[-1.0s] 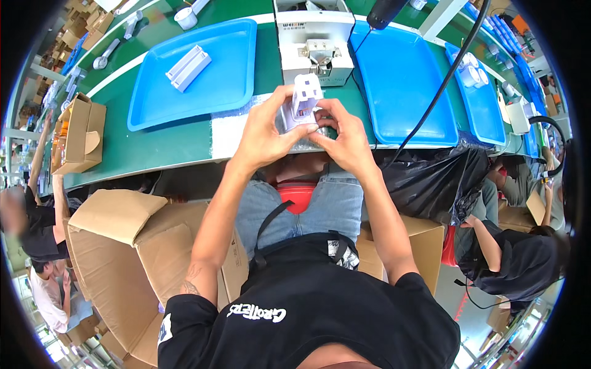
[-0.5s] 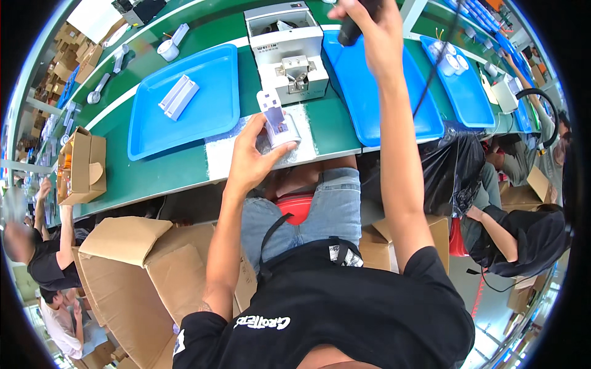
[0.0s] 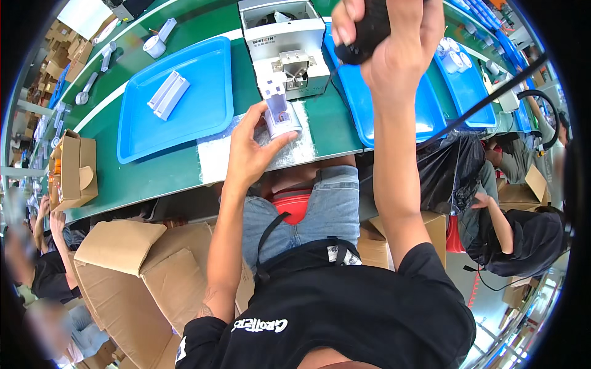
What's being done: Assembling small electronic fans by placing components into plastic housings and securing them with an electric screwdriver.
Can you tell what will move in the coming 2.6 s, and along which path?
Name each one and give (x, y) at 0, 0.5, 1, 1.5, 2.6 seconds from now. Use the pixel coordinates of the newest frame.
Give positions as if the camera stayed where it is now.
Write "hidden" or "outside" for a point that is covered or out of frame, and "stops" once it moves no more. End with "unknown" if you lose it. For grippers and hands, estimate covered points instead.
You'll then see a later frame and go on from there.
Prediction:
black electric screwdriver: (368, 30) (301, 16) (348, 39) (319, 44) (319, 40)

